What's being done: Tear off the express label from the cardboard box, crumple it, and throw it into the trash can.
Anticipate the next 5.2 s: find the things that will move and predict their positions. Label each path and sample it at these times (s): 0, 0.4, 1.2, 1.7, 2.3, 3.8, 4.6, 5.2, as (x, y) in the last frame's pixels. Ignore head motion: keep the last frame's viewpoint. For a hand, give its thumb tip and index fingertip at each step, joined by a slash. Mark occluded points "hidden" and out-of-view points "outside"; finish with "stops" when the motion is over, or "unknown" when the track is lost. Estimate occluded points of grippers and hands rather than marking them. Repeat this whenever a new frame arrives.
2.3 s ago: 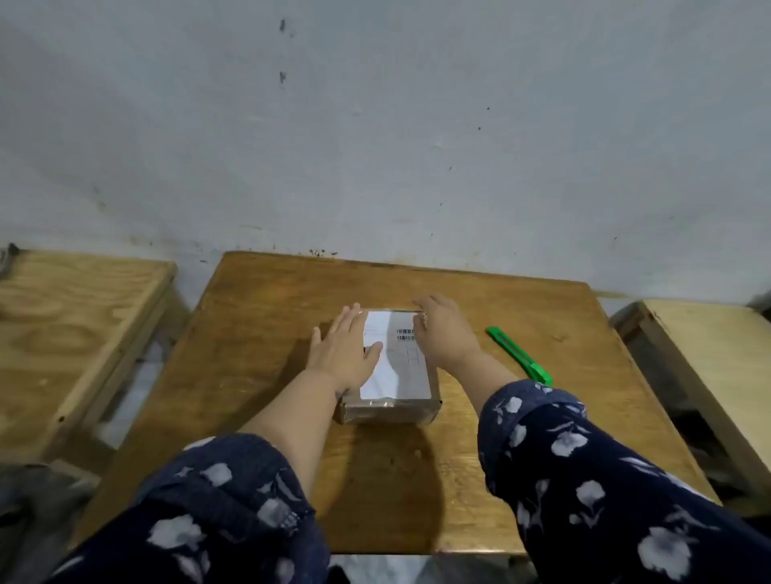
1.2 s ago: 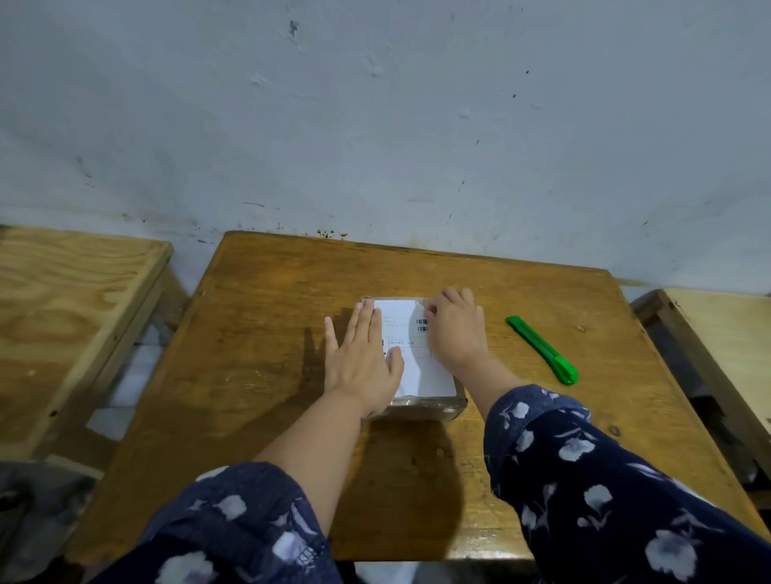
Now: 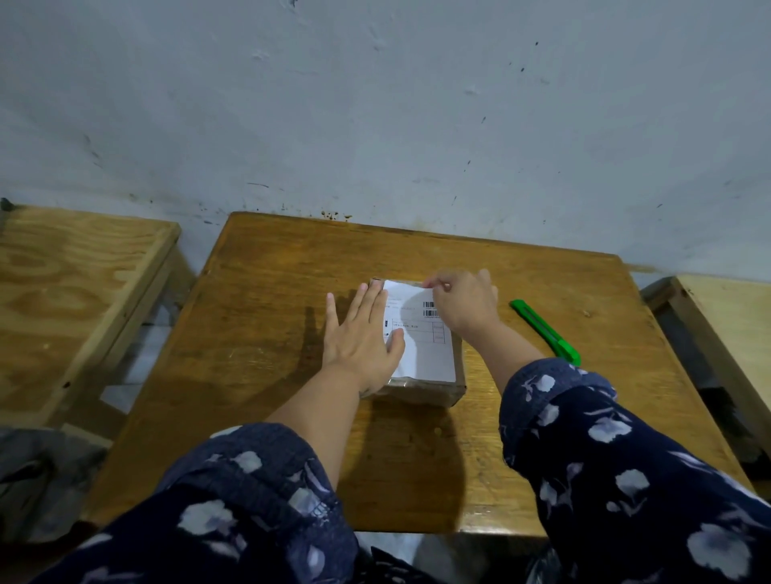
small brown cardboard box: (410, 343) (410, 342) (410, 342) (408, 333) (411, 331) stops
white paper shipping label: (417, 332) (418, 337) (420, 338) (416, 329) (423, 336) (429, 335) (433, 336) (489, 313)
left hand: (400, 323)/(382, 281) (399, 322)/(382, 280) (401, 320)/(384, 279) (401, 311)/(386, 269) (400, 299)/(387, 271) (413, 354)/(399, 302) (402, 347)/(401, 304) (404, 341)/(402, 303)
right hand: (438, 279)/(423, 283) (432, 283)/(439, 290) (410, 291)/(413, 295) (408, 289)/(409, 285) (421, 293)/(409, 293) (423, 298)/(414, 299) (448, 296)/(437, 303) (501, 283)/(505, 285)

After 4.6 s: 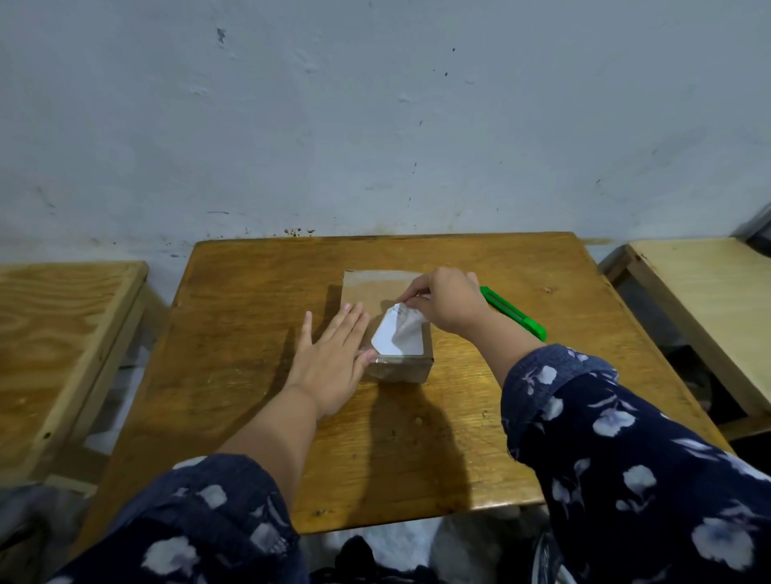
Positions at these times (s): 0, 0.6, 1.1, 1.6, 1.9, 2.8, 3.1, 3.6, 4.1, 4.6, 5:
small brown cardboard box: (383, 326) (385, 326) (367, 327) stops
white paper shipping label: (399, 331) (444, 301) (516, 330) (689, 469) outside outside outside outside outside outside outside
left hand: (372, 346)/(367, 306) (373, 340)/(367, 305) (503, 332)/(490, 313) (674, 449)/(663, 441) outside (570, 578)/(579, 579) outside outside outside outside outside
right hand: (408, 291)/(400, 300) (454, 272)/(456, 273) (519, 300)/(521, 309) (708, 457)/(697, 448) outside outside outside outside outside outside outside

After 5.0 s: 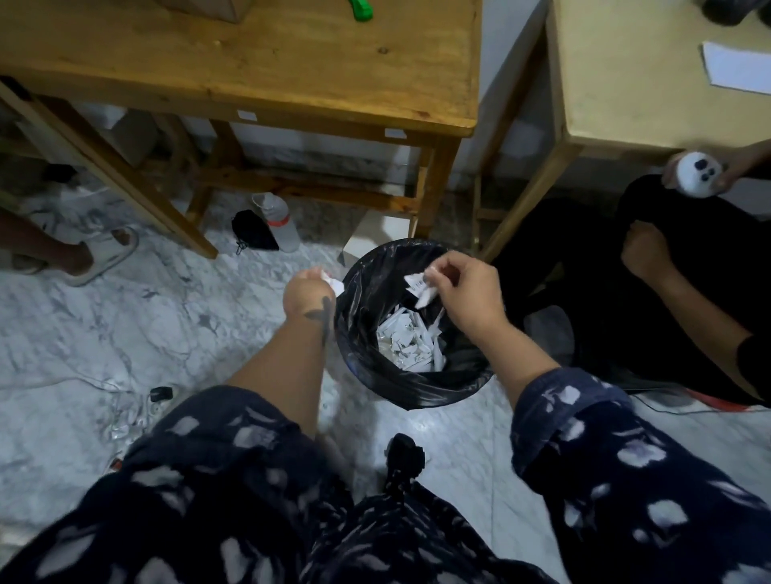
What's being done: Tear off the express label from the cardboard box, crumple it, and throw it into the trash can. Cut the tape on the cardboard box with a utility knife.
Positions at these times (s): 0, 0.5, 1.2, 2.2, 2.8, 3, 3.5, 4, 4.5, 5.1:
small brown cardboard box: (205, 8) (205, 8) (205, 8) (205, 8) outside stops
white paper shipping label: (420, 288) (425, 310) hidden hidden hidden hidden hidden hidden hidden hidden
green utility knife: (360, 8) (360, 8) (360, 8) (360, 8) (354, 3) outside outside outside outside outside
left hand: (323, 271)/(331, 269) (404, 299)/(417, 296) (403, 278)/(409, 277) outside outside outside outside outside outside outside
right hand: (426, 271)/(426, 281) (435, 295)/(435, 301) (434, 275)/(431, 294) outside outside outside outside outside outside outside

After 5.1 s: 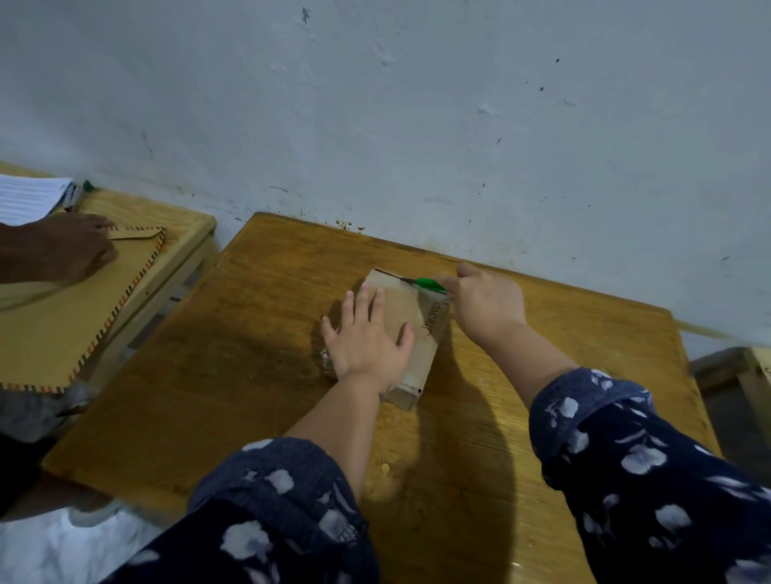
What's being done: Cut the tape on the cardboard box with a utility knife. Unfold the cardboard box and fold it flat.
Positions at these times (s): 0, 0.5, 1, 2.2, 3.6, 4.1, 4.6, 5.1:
small brown cardboard box: (390, 336) (390, 337) (407, 325) (406, 320) (419, 322) (420, 321) (396, 324) (384, 323)
green utility knife: (431, 285) (463, 295) (485, 307) (398, 356) (550, 342) (552, 357) stops
left hand: (407, 319)/(378, 283) (406, 318)/(378, 283) (423, 308)/(391, 278) (372, 359)/(370, 300) (447, 336)/(416, 286) (459, 347)/(415, 287) (407, 346)/(395, 284) (386, 345)/(388, 285)
right hand: (453, 295)/(434, 265) (486, 303)/(467, 276) (493, 319)/(491, 298) (427, 372)/(414, 347) (546, 362)/(560, 342) (488, 318)/(488, 300) (452, 309)/(453, 295) (476, 335)/(470, 331)

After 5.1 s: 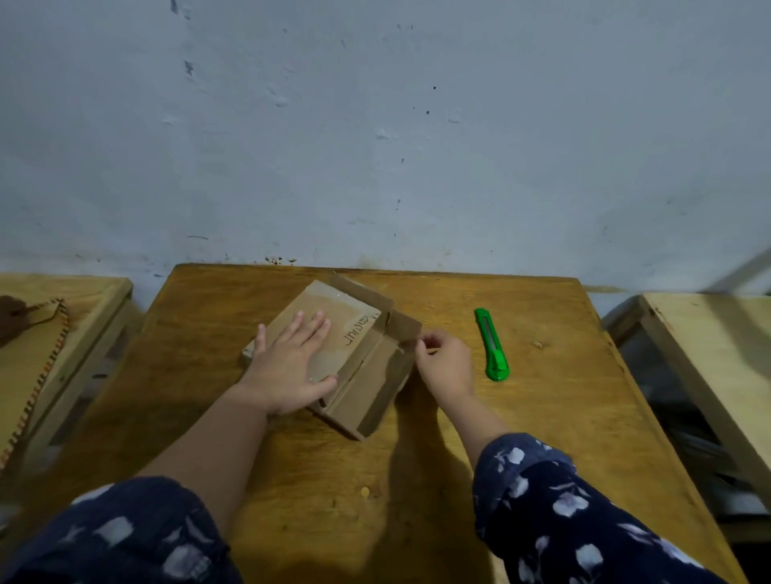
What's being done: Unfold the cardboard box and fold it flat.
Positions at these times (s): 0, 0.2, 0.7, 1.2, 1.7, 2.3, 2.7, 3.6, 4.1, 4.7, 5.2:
small brown cardboard box: (334, 352) (337, 363) (313, 381) (299, 391) (300, 394) (311, 381) (316, 390) (304, 399) (294, 401) (307, 401) (312, 388)
left hand: (340, 372)/(330, 314) (338, 375)/(335, 315) (280, 389)/(253, 336) (246, 400)/(238, 347) (250, 413)/(243, 356) (242, 414)/(222, 357) (239, 414)/(223, 363) (183, 400)/(191, 363) (198, 398)/(167, 368) (274, 394)/(256, 351) (281, 388)/(267, 357)
right hand: (421, 341)/(415, 338) (433, 386)/(429, 380) (374, 423)/(373, 412) (358, 371)/(351, 350) (355, 318)/(376, 293) (388, 275)/(394, 252) (388, 297)/(401, 273) (291, 426)/(308, 383) (294, 419)/(311, 383) (374, 320)/(399, 299) (396, 285)/(404, 268)

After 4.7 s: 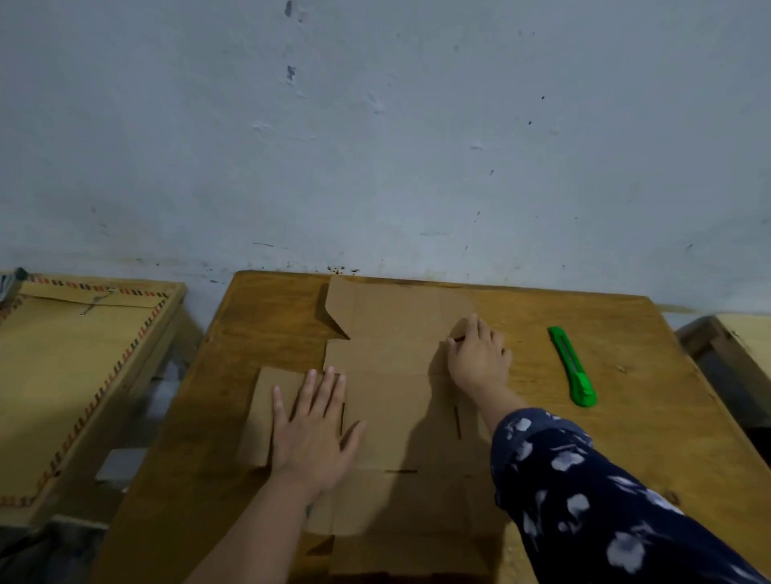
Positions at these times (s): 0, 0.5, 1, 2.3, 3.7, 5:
small brown cardboard box: (392, 421) (391, 407) (394, 405) (392, 405) (376, 448) (377, 460)
left hand: (367, 414)/(340, 367) (366, 407)/(343, 372) (366, 404)/(341, 361) (347, 319)/(350, 277) (373, 421)/(358, 393) (344, 497)/(342, 444)
right hand: (454, 336)/(477, 315) (473, 300)/(478, 283) (478, 317)/(490, 297) (470, 306)/(470, 289) (459, 444)/(453, 430) (459, 507)/(483, 458)

